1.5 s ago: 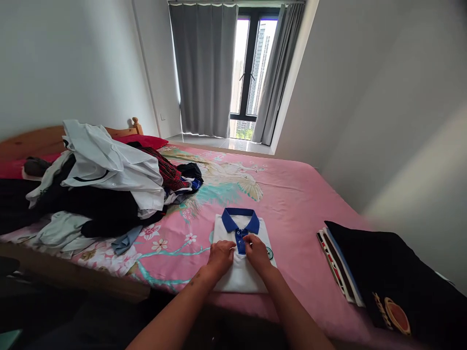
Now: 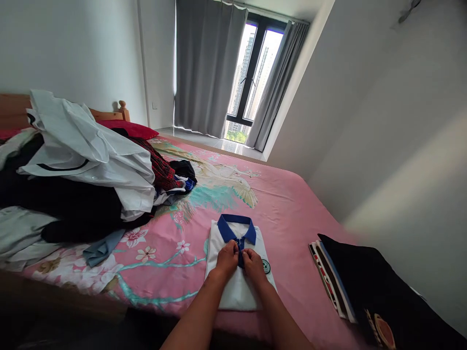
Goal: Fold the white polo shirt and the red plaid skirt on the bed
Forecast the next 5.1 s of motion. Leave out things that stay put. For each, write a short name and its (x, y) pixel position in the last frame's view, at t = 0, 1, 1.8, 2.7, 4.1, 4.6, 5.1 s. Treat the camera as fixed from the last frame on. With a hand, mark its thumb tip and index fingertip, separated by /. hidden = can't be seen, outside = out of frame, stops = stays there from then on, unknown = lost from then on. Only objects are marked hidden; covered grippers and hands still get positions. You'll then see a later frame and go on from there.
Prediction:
left hand: (235, 253)/(237, 252) (234, 250)/(237, 244) (232, 253)/(236, 246) (236, 250)/(235, 246) (234, 244)/(236, 244) (235, 245)/(235, 244) (231, 246)/(233, 243)
right hand: (244, 253)/(240, 255) (241, 255)/(239, 254) (241, 257)/(240, 257) (244, 248)/(243, 251) (241, 245)/(239, 244) stops

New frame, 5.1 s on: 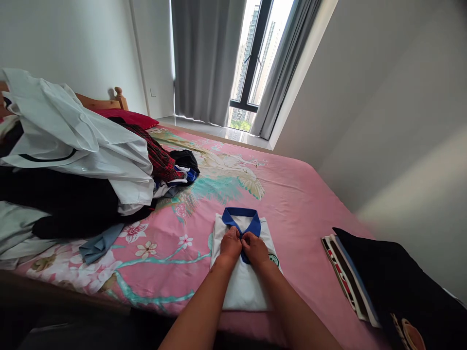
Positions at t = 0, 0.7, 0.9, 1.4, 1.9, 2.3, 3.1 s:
left hand: (236, 240)/(239, 237) (235, 240)/(237, 238) (234, 241)/(237, 238) (235, 240)/(239, 239) (239, 238)/(238, 238) (228, 230)/(229, 223) (216, 274)/(206, 262)
right hand: (244, 239)/(243, 240) (243, 240)/(243, 239) (242, 241)/(241, 240) (243, 238)/(245, 241) (242, 236)/(243, 240) (267, 233)/(265, 227) (289, 295)/(292, 292)

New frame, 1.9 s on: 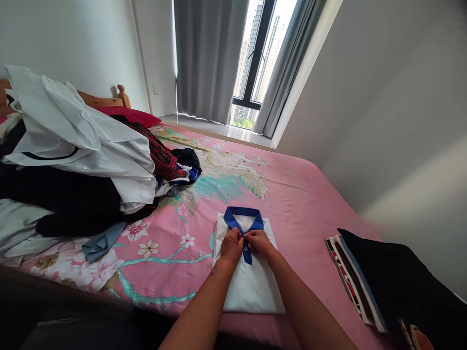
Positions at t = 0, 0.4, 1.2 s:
left hand: (241, 238)/(240, 238) (231, 230)/(232, 222) (219, 275)/(208, 262)
right hand: (245, 236)/(246, 240) (271, 234)/(268, 228) (293, 298)/(295, 294)

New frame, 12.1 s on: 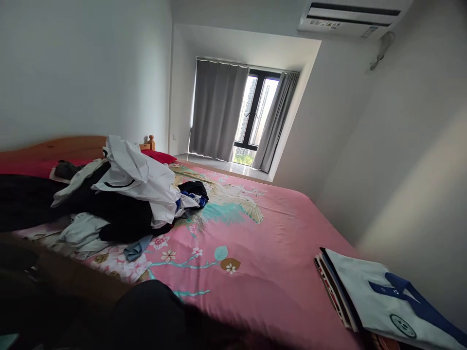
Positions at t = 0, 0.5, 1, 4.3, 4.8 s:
red plaid skirt: hidden (320, 337) (284, 292) (283, 218) (255, 260)

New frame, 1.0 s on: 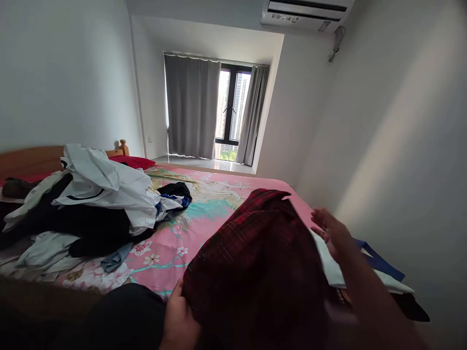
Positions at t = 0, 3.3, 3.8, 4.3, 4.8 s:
red plaid skirt: (255, 272) (251, 207) (236, 251) (239, 251) (241, 253)
left hand: (193, 278)/(199, 266) (200, 204)/(205, 204) (198, 284)/(209, 276) (217, 254)/(219, 255) (238, 303)/(242, 285)
right hand: (320, 212)/(313, 212) (308, 212)/(306, 213) (264, 289)/(254, 276) (257, 269)/(254, 268) (255, 281)/(251, 278)

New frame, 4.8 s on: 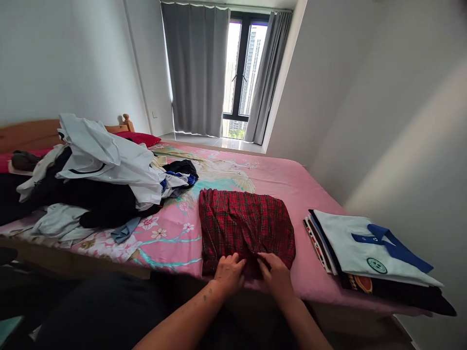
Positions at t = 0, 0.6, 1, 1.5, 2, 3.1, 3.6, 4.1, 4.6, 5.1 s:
left hand: (241, 278)/(245, 261) (240, 233)/(239, 230) (241, 225)/(241, 223) (238, 224)/(240, 223) (235, 225)/(239, 227) (235, 275)/(237, 267) (242, 268)/(240, 267) stops
right hand: (260, 260)/(256, 256) (264, 248)/(262, 250) (266, 242)/(265, 245) (256, 245)/(256, 250) (238, 217)/(240, 219) (252, 276)/(246, 261) (254, 267)/(250, 268) (251, 268)/(249, 267) stops

